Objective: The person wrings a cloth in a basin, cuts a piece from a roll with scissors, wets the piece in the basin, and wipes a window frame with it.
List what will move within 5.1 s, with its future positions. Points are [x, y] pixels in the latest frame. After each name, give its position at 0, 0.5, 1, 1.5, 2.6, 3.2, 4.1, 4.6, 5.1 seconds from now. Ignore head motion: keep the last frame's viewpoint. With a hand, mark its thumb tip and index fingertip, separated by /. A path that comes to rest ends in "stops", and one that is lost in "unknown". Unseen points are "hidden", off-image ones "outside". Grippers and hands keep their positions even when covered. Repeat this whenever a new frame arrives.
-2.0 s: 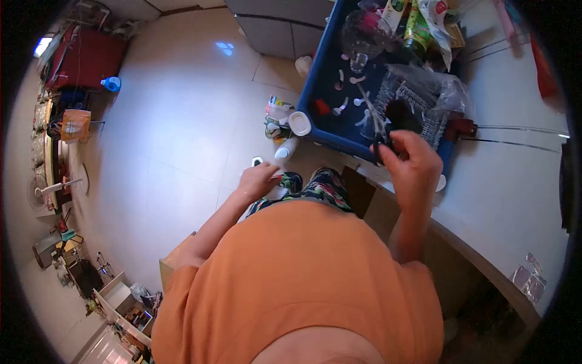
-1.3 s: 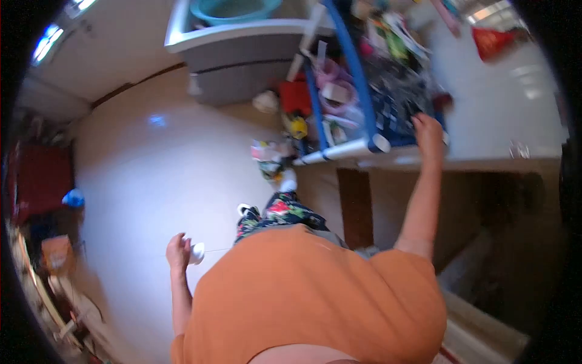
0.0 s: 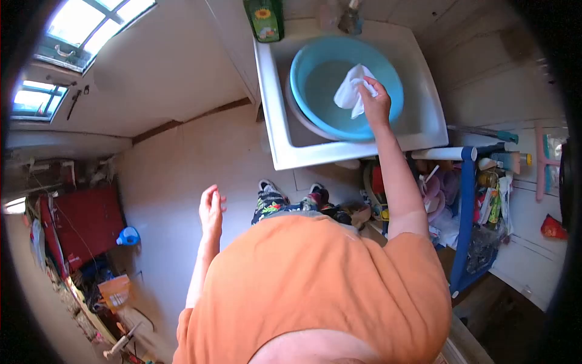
white cloth piece: [353, 90] [345, 86] [337, 84] [370, 101] [359, 83] [124, 52] [82, 71] stops
left hand: [216, 192]/[216, 186] [203, 213]/[203, 212] [217, 211]/[217, 211] [177, 233]/[178, 234] [144, 159]/[145, 161] [128, 157]/[130, 159] [126, 169]/[128, 171] [126, 175]/[128, 179] [125, 168]/[127, 171]
right hand: [359, 86]/[364, 79] [329, 97]/[336, 80] [329, 85]/[331, 82] [381, 100]/[379, 94] [375, 70]/[368, 70] [125, 50]/[123, 41] [86, 70]/[83, 72] [87, 64]/[82, 64] [90, 67]/[87, 67]

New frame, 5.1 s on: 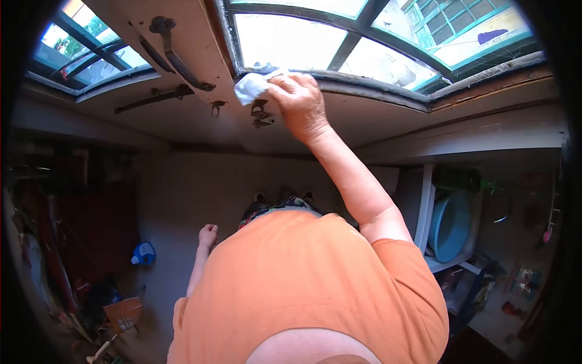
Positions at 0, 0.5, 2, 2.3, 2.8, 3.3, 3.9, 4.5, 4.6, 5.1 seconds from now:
white cloth piece: [253, 86] [336, 88] [413, 102] [424, 106] [420, 102] [428, 108] [426, 107] [409, 106] [424, 107] [390, 100]
left hand: [216, 225]/[216, 228] [222, 222]/[221, 225] [223, 214]/[223, 215] [223, 213]/[222, 214] [229, 208]/[228, 210] [228, 205]/[227, 206] [227, 210]/[226, 211] [233, 201]/[230, 202] [233, 198]/[230, 198] [236, 209]/[233, 210]
right hand: [281, 93]/[272, 85] [355, 99]/[351, 93] [416, 104]/[415, 105] [424, 111]/[425, 109] [421, 107]/[425, 107] [429, 115]/[434, 117] [428, 110]/[428, 107] [415, 110]/[414, 104] [426, 112]/[426, 106] [397, 100]/[395, 96]

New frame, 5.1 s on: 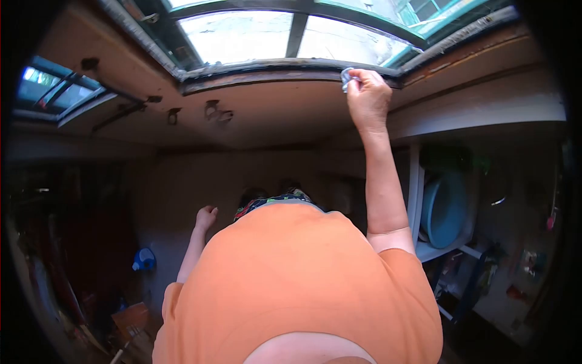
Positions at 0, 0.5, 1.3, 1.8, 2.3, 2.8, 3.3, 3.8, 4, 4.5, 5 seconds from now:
white cloth piece: [348, 79] [333, 83] [196, 96] [183, 90] [171, 79] [127, 185] [90, 172] [91, 162] [80, 163] [67, 154] [69, 150]
wide door leaf with window and latch: [291, 94] [291, 94] [274, 89] [272, 88] [255, 98] stops
left hand: [216, 208]/[214, 209] [209, 218]/[208, 219] [186, 240]/[188, 244] [190, 239]/[193, 241] [186, 250]/[188, 252] [128, 227]/[129, 225] [85, 192]/[93, 174] [83, 172]/[81, 154] [71, 172]/[70, 151] [58, 165]/[55, 146] [61, 159]/[72, 144]
right hand: [356, 78]/[353, 73] [335, 76]/[334, 71] [200, 90]/[196, 85] [188, 92]/[187, 87] [170, 90]/[166, 83] [123, 179]/[125, 170] [90, 163]/[91, 150] [103, 150]/[99, 146] [96, 157]/[91, 158] [78, 143]/[80, 145] [71, 140]/[69, 143]

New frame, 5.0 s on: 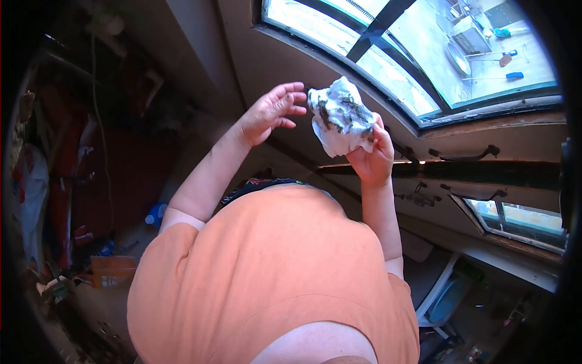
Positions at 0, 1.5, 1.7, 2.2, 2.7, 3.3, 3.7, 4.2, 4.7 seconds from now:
white cloth piece: [342, 117] [304, 103] [295, 100] [246, 36] [276, 32] [305, 44] [370, 84] [372, 90] [374, 90]
left hand: [297, 99]/[303, 88] [304, 104]/[310, 99] [290, 95]/[295, 87] [246, 46]/[250, 37] [267, 34]/[275, 29] [324, 60]/[327, 60] [384, 105]/[383, 103] [388, 110]/[386, 108] [389, 110]/[389, 109]
right hand: [378, 126]/[371, 123] [316, 146]/[314, 132] [325, 146]/[325, 133] [360, 154]/[360, 150] [362, 174]/[361, 170] [373, 192]/[373, 189] [389, 210]/[389, 206] [393, 225]/[394, 222] [398, 224]/[399, 220]

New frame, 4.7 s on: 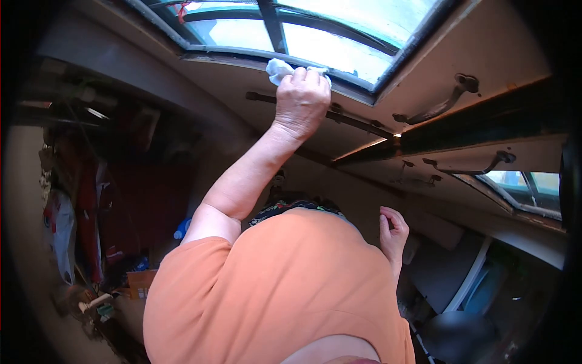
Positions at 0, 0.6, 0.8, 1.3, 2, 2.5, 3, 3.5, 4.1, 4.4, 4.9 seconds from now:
white cloth piece: [286, 72] [299, 75] [286, 75] [332, 92] [365, 108] [348, 138] [364, 121] [371, 101] [373, 99] [404, 38] [376, 91]
left hand: [314, 87]/[315, 85] [302, 86]/[307, 81] [306, 88]/[307, 83] [359, 107]/[362, 105] [364, 96]/[374, 89] [331, 127]/[344, 110] [345, 127]/[357, 122] [358, 104]/[362, 102] [357, 105]/[363, 104] [385, 52]/[397, 42] [363, 99]/[376, 90]
right hand: [384, 217]/[384, 213] [396, 221]/[396, 218] [400, 226]/[400, 223] [394, 223]/[395, 220] [373, 209]/[373, 201] [367, 163]/[361, 152] [380, 170]/[364, 161] [388, 203]/[379, 196] [412, 226]/[405, 220] [413, 229]/[408, 223] [404, 231]/[398, 225]

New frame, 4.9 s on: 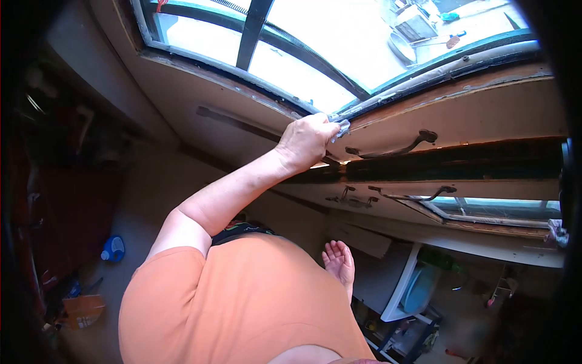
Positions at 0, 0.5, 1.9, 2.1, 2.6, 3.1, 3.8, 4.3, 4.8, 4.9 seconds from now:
white cloth piece: [338, 127] [294, 129] [165, 54] [137, 36] [142, 46] hidden [133, 17] [138, 27] [151, 52] [157, 60]
left hand: [325, 133]/[339, 126] [294, 127]/[303, 109] [156, 52]/[157, 51] [142, 53]/[139, 56] [149, 59]/[150, 59] outside [135, 22]/[133, 21] [134, 42]/[138, 31] [150, 63]/[151, 60] [157, 64]/[160, 58]
right hand: [347, 248]/[341, 243] [342, 244]/[335, 239] [315, 218]/[307, 213] [307, 212]/[299, 208] [309, 211]/[302, 207] [310, 204]/[302, 200] [310, 204]/[302, 199] unknown

